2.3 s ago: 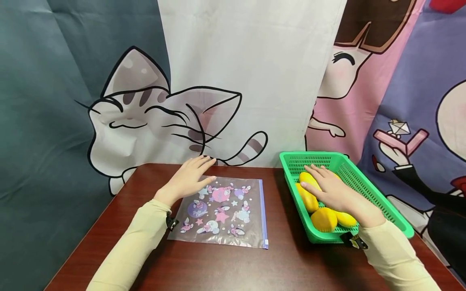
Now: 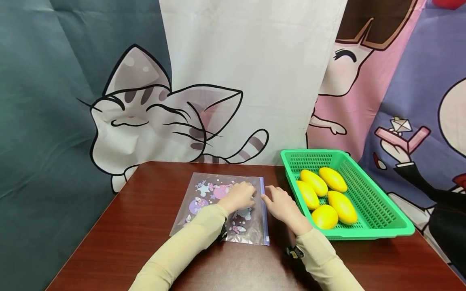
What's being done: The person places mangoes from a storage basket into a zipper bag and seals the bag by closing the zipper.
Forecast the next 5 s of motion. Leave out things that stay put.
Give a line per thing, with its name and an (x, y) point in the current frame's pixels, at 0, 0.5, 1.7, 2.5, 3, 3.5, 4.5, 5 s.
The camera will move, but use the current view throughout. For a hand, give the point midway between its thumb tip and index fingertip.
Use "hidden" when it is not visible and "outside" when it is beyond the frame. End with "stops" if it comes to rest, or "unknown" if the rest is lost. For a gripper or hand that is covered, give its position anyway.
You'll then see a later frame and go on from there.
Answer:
clear printed zipper bag: (222, 208) (222, 208) (220, 208) (217, 208) (216, 206) (216, 205) (216, 202) (217, 200)
left hand: (253, 201) (260, 204) (264, 208) (254, 201) (248, 194) (245, 191) (229, 185) (220, 179)
right hand: (264, 193) (267, 196) (269, 195) (265, 193) (254, 189) (251, 189) (250, 192) (251, 193)

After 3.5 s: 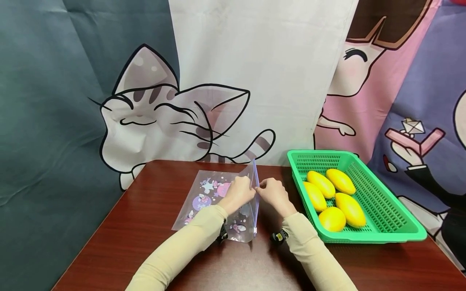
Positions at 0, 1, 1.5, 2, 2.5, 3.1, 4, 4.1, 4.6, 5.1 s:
clear printed zipper bag: (222, 205) (222, 202) (223, 199) (222, 194) (221, 191) (218, 198) (216, 200) stops
left hand: (251, 192) (235, 185) (227, 179) (220, 173) (215, 170) (222, 172) stops
right hand: (257, 189) (256, 193) (256, 193) (256, 193) (257, 192) (251, 190) (250, 180) (251, 178) (270, 169) (293, 165)

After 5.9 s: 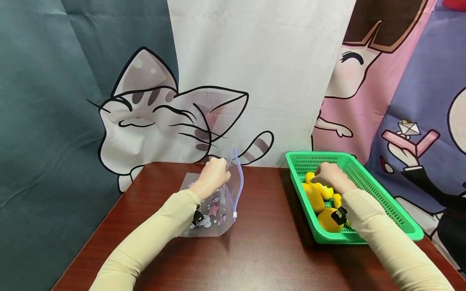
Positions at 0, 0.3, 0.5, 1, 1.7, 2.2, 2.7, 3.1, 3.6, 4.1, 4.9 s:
yellow mango: (314, 198) (314, 198) (314, 198) (314, 198) (314, 198) (314, 198) (314, 198) (314, 198) (316, 193) (318, 183) (306, 162)
right hand: (316, 183) (315, 187) (315, 191) (313, 195) (314, 190) (312, 197) (313, 197) (313, 198) (314, 194) (317, 185) (305, 166)

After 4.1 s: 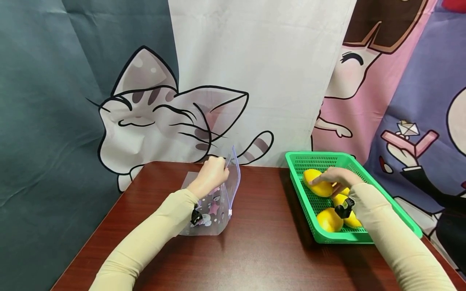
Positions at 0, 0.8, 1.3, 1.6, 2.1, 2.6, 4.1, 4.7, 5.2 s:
clear printed zipper bag: (212, 200) (212, 201) (212, 200) (213, 200) (213, 200) (213, 199) (220, 198) stops
yellow mango: (318, 183) (306, 162) (287, 160) (278, 161) (264, 162) (251, 167) (222, 199) stops
right hand: (317, 185) (305, 166) (286, 164) (277, 164) (263, 165) (250, 167) (242, 171) (267, 162) (285, 166)

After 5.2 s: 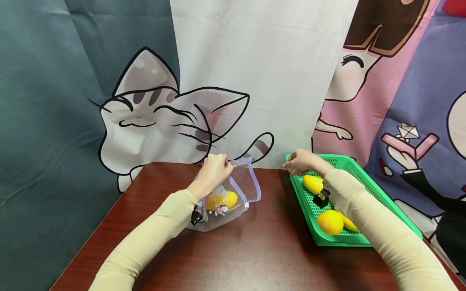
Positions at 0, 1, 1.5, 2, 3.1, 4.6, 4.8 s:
yellow mango: (330, 222) (330, 222) (330, 222) (330, 222) (334, 222) (330, 214) (329, 210)
right hand: (285, 167) (313, 186) (320, 203) (329, 215) (332, 222) (326, 212) (326, 208)

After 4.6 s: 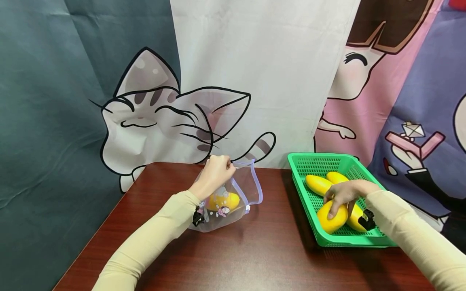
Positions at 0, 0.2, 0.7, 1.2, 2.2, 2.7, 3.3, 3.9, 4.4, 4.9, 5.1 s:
yellow mango: (333, 216) (332, 211) (332, 199) (326, 187) (299, 172) (275, 170) (254, 174) (246, 179) (240, 181) (223, 188) (223, 188)
right hand: (329, 212) (329, 209) (331, 195) (325, 184) (298, 168) (275, 167) (252, 171) (245, 178) (240, 178) (239, 173) (247, 169)

